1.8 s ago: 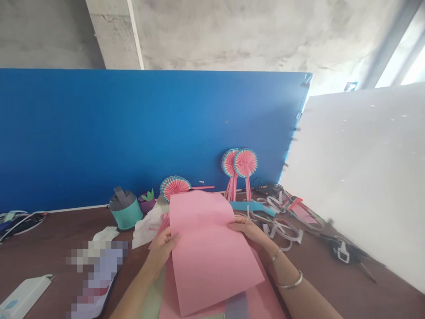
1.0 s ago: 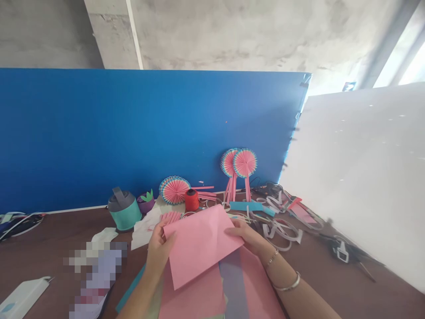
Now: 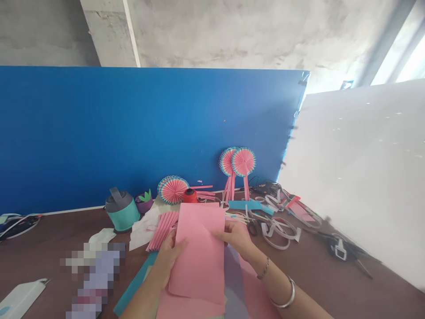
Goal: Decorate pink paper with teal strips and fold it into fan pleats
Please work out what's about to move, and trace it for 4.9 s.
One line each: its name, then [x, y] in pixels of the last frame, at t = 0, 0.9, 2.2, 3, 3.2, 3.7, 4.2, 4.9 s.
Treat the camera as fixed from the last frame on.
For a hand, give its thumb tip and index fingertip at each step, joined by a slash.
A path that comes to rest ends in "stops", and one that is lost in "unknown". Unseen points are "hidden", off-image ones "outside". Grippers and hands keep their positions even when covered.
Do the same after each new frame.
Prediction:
pink paper sheet: [199, 251] [202, 257] [202, 259] [202, 267] [200, 267] [203, 264] [207, 251] [212, 231]
left hand: [191, 237]/[188, 228] [186, 235]/[192, 230] [182, 231]/[188, 233] [176, 226]/[183, 228] [172, 225]/[178, 224] [176, 226]/[185, 226] [185, 232]/[193, 239] [196, 245]/[200, 250]
right hand: [212, 232]/[216, 237] [215, 226]/[228, 242] [215, 226]/[228, 241] [211, 234]/[227, 244] [209, 234]/[225, 245] [212, 230]/[227, 243] [219, 221]/[228, 235] [229, 212]/[239, 227]

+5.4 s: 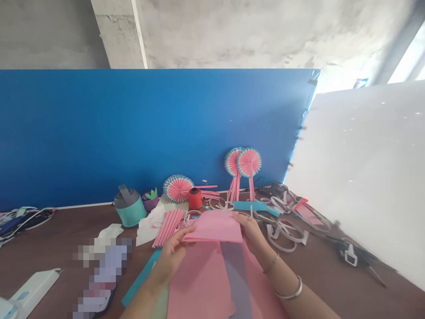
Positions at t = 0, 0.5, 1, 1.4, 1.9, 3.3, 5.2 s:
pink paper sheet: [214, 227] [196, 228] [197, 232] [201, 239] [202, 241] [211, 264] [214, 264]
left hand: [192, 247]/[196, 229] [167, 223]/[169, 226] [182, 226]/[180, 219] [181, 225]/[184, 222] [172, 222]/[179, 222] [187, 228]/[193, 234] [193, 233]/[198, 247]
right hand: [233, 214]/[237, 224] [232, 217]/[232, 205] [220, 230]/[228, 237] [220, 230]/[229, 240] [220, 230]/[236, 240] [219, 235]/[229, 246] [224, 221]/[228, 235]

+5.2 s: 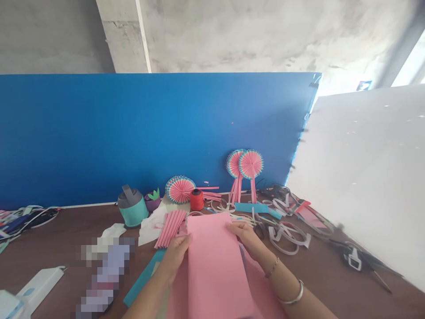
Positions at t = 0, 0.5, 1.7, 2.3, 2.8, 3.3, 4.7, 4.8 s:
pink paper sheet: [216, 265] [214, 303] [224, 281] [216, 260] [217, 274] [207, 253] [205, 226] [203, 228]
left hand: [195, 234]/[200, 248] [217, 288]/[195, 286] [208, 262]/[186, 267] [186, 230]/[183, 241] [199, 238]/[198, 244] [181, 227]/[183, 232] [191, 232]/[190, 228] [185, 229]/[186, 226]
right hand: [226, 222]/[229, 236] [215, 273]/[214, 273] [226, 233]/[238, 243] [233, 224]/[237, 232] [216, 239]/[212, 244] [239, 219]/[237, 225] [226, 228]/[224, 228] [228, 227]/[226, 222]

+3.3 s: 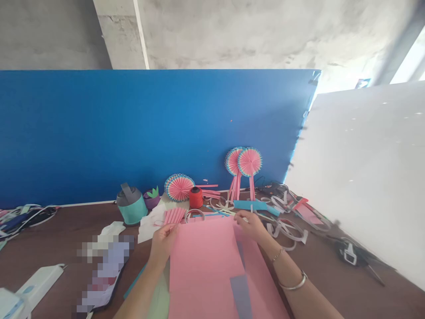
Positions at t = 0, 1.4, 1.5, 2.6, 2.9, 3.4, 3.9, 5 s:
pink paper sheet: [206, 250] [204, 223] [202, 225] [212, 245] [211, 239] [214, 225] [214, 227] [214, 230]
pink paper piece: hidden hidden hidden hidden [206, 230] [204, 243] [210, 253] [335, 251]
left hand: [180, 225]/[182, 230] [190, 230]/[189, 225] [184, 227]/[185, 223] [190, 234]/[190, 219] [186, 239]/[191, 219] [187, 239]/[193, 232] [185, 253]/[194, 239] [191, 257]/[199, 247]
right hand: [238, 216]/[236, 222] [225, 225]/[223, 225] [227, 224]/[225, 219] [220, 231]/[213, 235] [225, 232]/[213, 228] [222, 247]/[214, 247] [227, 264]/[211, 266] [332, 200]/[324, 203]

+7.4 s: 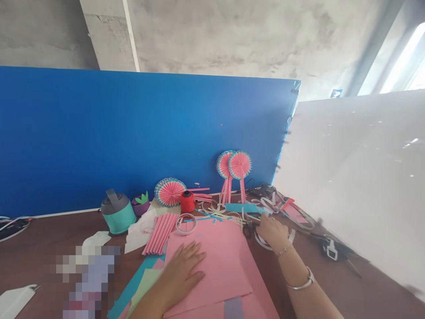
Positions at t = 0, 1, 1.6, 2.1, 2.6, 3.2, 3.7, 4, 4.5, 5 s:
white tape roll: [279, 230] [213, 223] [198, 238] [199, 244] [200, 250] [199, 250] [201, 242] [201, 238] [200, 240] [202, 236]
left hand: [203, 274]/[207, 254] [195, 256]/[199, 239] [189, 241]/[190, 239] [192, 244]/[192, 236] [191, 245]/[193, 241] [176, 235]/[177, 238] [146, 227]/[146, 228] [174, 241]/[180, 226] [193, 256]/[202, 253] [166, 236]/[166, 218]
right hand: [264, 227]/[263, 222] [219, 228]/[216, 218] [239, 211]/[242, 204] [206, 241]/[203, 239] [205, 246]/[202, 247] [207, 242]/[205, 245] [211, 235]/[208, 237] [211, 232]/[212, 238] [210, 233]/[212, 241] [211, 230]/[211, 237]

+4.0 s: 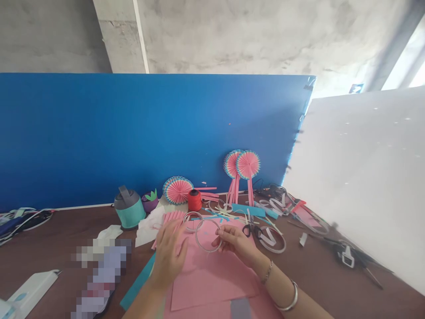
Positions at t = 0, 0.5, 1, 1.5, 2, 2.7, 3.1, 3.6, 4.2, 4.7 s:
white tape roll: [209, 236] [207, 238] [209, 234] [201, 230] [211, 230] [215, 233] [209, 242] [209, 236] stops
left hand: [182, 237]/[188, 223] [200, 254]/[210, 251] [175, 233]/[174, 215] [193, 238]/[196, 234] [194, 242]/[194, 223] [201, 249]/[207, 234] [200, 246]/[206, 235] [200, 239]/[196, 232] [197, 243]/[202, 237] [196, 240]/[196, 246]
right hand: [218, 231]/[219, 237] [217, 232]/[219, 240] [219, 229]/[218, 236] [222, 225]/[220, 228] [213, 238]/[216, 243] [210, 244]/[213, 251] [211, 247]/[212, 253] [209, 254]/[207, 247] [209, 252]/[203, 253] [208, 252]/[203, 253]

